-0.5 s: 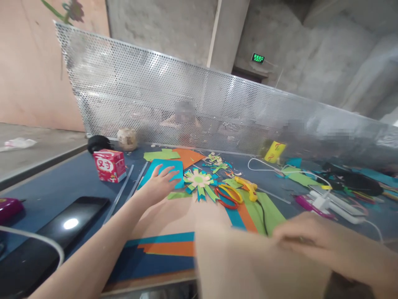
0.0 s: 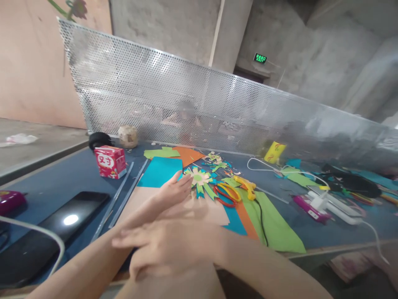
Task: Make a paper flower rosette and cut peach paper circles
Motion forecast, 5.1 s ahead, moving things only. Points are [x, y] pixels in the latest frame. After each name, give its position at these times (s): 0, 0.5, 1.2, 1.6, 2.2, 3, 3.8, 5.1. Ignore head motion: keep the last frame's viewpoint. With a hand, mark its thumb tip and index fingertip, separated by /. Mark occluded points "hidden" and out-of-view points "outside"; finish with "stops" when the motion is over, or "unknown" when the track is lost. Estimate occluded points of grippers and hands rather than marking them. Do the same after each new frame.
peach paper sheet: [177, 278] [176, 227] [187, 172] [175, 154] [166, 143] [176, 145] [184, 147] [141, 125]
red and yellow scissors: [226, 194] [226, 194] [226, 194] [225, 194] [240, 171] [205, 148] [217, 152] [203, 179]
left hand: [185, 189]/[194, 189] [177, 170]/[176, 165] [170, 164]/[167, 166] [151, 153]/[150, 154] [139, 153]/[140, 154] [165, 161]/[166, 159] [165, 164]/[168, 162] [136, 150]/[126, 143]
right hand: [145, 272]/[144, 281] [206, 187]/[204, 191] [223, 168]/[223, 165] [230, 197]/[225, 193] [234, 175]/[242, 177] [197, 153]/[206, 152] [204, 160]/[211, 156] [190, 183]/[196, 191]

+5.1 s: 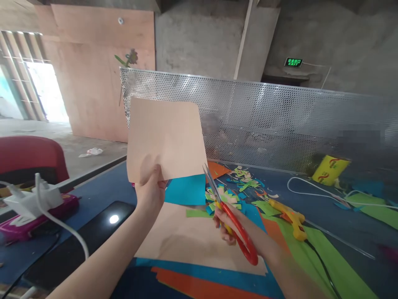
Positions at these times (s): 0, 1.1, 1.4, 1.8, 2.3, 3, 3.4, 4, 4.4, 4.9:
peach paper sheet: [166, 140] [183, 189] [187, 233] [185, 207] [192, 176] [199, 180] [176, 147] [168, 148] [171, 147] [174, 149]
red and yellow scissors: [227, 214] [233, 206] [232, 205] [235, 201] [247, 190] [256, 188] [259, 187] [251, 208] [256, 205] [252, 208]
left hand: [160, 164]/[151, 158] [131, 152]/[168, 157] [182, 178]/[191, 189] [178, 184]/[180, 174] [178, 172]/[173, 162] [192, 184]/[189, 175] [178, 167]/[174, 161] [176, 169]/[172, 162] [176, 172]/[175, 165] [176, 171]/[174, 166]
right hand: [212, 207]/[219, 217] [223, 193]/[225, 210] [220, 198]/[221, 205] [220, 196]/[223, 200] [229, 192]/[239, 191] [237, 187]/[248, 187] [243, 179]/[248, 186] [237, 199]/[238, 208] [243, 196]/[246, 208] [239, 200]/[247, 213]

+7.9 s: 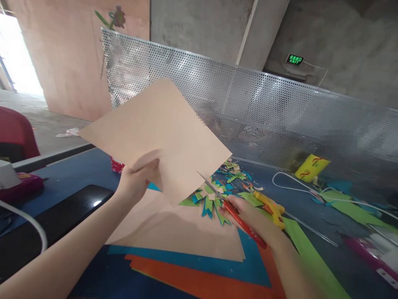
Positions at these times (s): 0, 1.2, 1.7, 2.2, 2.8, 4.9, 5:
peach paper sheet: [162, 137] [162, 138] [168, 140] [171, 143] [176, 148] [187, 173] [188, 173]
left hand: [162, 160]/[159, 154] [162, 160]/[159, 155] [164, 162]/[162, 157] [167, 163]/[165, 159] [170, 166]/[169, 160] [164, 166]/[166, 162] [165, 166]/[166, 162]

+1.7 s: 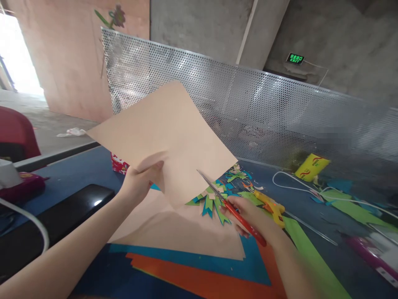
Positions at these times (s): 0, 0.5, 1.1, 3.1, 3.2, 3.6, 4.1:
peach paper sheet: [168, 140] [171, 143] [176, 147] [187, 173] stops
red and yellow scissors: hidden hidden [226, 205] hidden hidden [271, 210] [268, 209]
left hand: [165, 161]/[163, 156] [168, 163]/[166, 158] [171, 166]/[169, 159] [165, 166]/[166, 161] stops

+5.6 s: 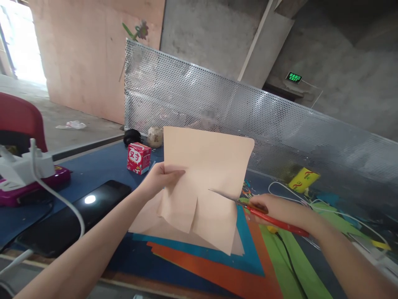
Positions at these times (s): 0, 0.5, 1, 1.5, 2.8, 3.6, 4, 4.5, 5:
peach paper sheet: [205, 181] [206, 181] [206, 178] [206, 178] [180, 141] [184, 138] [184, 138] [191, 144] [192, 145]
red and yellow scissors: [254, 209] [248, 210] [243, 209] [240, 208] [221, 215] [217, 211] [221, 216] stops
left hand: [185, 171]/[186, 168] [185, 172]/[186, 169] [186, 173]/[187, 170] [187, 174]/[188, 171] [174, 159]/[173, 155] [178, 160]/[178, 159] [179, 160]/[178, 159] [181, 164]/[180, 161] [182, 164]/[181, 161]
right hand: [246, 214]/[261, 217] [238, 216]/[256, 216] [235, 217]/[251, 214] [232, 218]/[243, 216] [211, 205]/[214, 224] [208, 200]/[202, 214] [217, 198]/[210, 225] [218, 196]/[206, 225] [214, 197]/[207, 223]

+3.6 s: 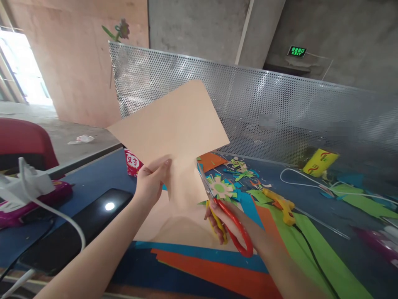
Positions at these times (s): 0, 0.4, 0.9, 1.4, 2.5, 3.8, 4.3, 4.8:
peach paper sheet: [175, 135] [175, 135] [185, 141] [186, 142] [187, 150] [183, 146] [180, 143] [185, 145]
red and yellow scissors: [219, 212] [224, 217] [226, 218] [224, 218] [224, 220] hidden [230, 227] [230, 227]
left hand: [172, 160]/[172, 159] [173, 160]/[172, 159] [176, 163]/[175, 161] [177, 163]/[177, 161] [177, 164]/[177, 162] [176, 164]/[175, 161] [176, 162]/[173, 159] [179, 165]/[177, 162]
right hand: [207, 201]/[204, 215] [218, 197]/[213, 228] [219, 194]/[209, 227] [216, 195]/[211, 225] [213, 208]/[201, 222] unknown

